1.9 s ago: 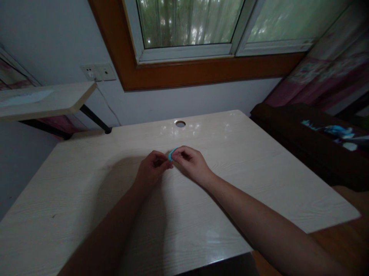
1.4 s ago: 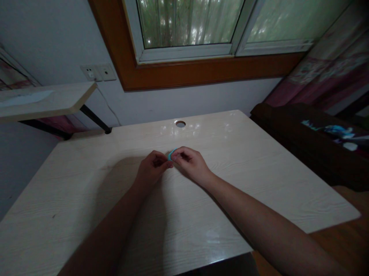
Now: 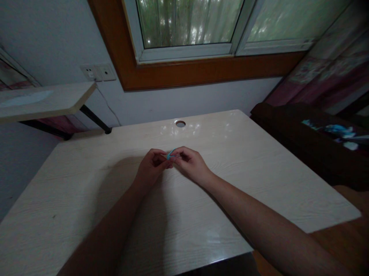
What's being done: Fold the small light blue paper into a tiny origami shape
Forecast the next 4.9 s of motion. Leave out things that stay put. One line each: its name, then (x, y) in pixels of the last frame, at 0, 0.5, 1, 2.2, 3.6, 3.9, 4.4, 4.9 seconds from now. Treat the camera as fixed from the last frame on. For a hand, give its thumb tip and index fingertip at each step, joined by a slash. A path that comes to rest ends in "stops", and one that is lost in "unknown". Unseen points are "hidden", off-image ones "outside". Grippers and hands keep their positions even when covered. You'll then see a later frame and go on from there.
left hand: (172, 162)/(165, 155) (171, 162)/(165, 155) (172, 162)/(164, 156) (171, 161)/(164, 155) (171, 161)/(168, 165) stops
right hand: (172, 159)/(171, 156) (172, 159)/(178, 149) (172, 159)/(178, 152) (174, 155)/(179, 147) (174, 155)/(179, 147) (174, 155)/(178, 146) stops

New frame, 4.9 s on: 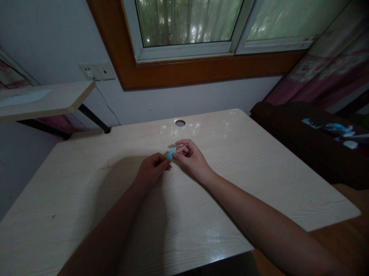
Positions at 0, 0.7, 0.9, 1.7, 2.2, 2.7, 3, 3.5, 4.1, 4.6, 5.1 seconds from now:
left hand: (171, 160)/(168, 165) (168, 158)/(168, 160) (167, 158)/(167, 161) (165, 157)/(169, 159) (164, 156)/(167, 157) (172, 163)/(171, 168) (170, 162)/(171, 167) (172, 165)/(173, 169) (170, 168)/(170, 172) stops
right hand: (174, 154)/(177, 144) (172, 157)/(174, 148) (172, 158)/(175, 149) (175, 155)/(179, 146) (178, 152)/(184, 143) (175, 157)/(179, 145) (175, 156)/(173, 154) (173, 160)/(172, 162) stops

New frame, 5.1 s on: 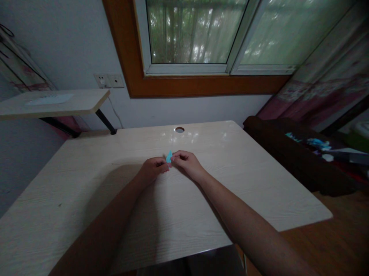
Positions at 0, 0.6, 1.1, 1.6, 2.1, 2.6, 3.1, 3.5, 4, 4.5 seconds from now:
left hand: (171, 164)/(169, 170) (171, 164)/(168, 170) (171, 164)/(169, 168) (170, 163)/(169, 168) (162, 153)/(163, 151) (166, 156)/(167, 155) (163, 155)/(166, 155) (171, 163)/(172, 158) (167, 159)/(167, 156) (167, 159)/(167, 158)

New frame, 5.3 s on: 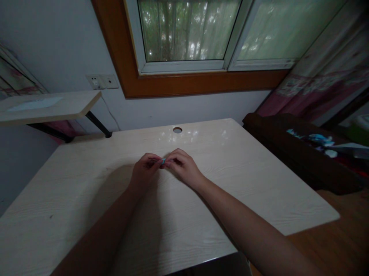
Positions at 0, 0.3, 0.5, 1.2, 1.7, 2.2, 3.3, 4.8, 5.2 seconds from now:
right hand: (166, 163)/(165, 163) (166, 162)/(168, 162) (167, 163)/(170, 160) (167, 163)/(169, 158) (169, 161)/(168, 156) (166, 162)/(168, 160) (166, 161)/(168, 161) (169, 160)/(169, 157) (168, 161)/(170, 156)

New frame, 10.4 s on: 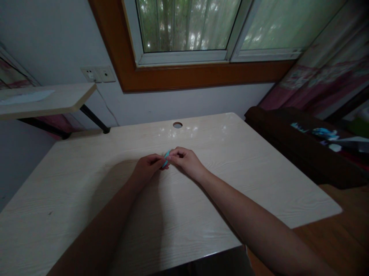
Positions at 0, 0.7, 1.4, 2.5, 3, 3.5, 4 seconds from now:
left hand: (166, 160)/(168, 164) (166, 161)/(165, 168) (164, 158)/(163, 161) (161, 156)/(160, 161) (160, 153)/(159, 154) (162, 155)/(161, 156) (164, 156)/(163, 157)

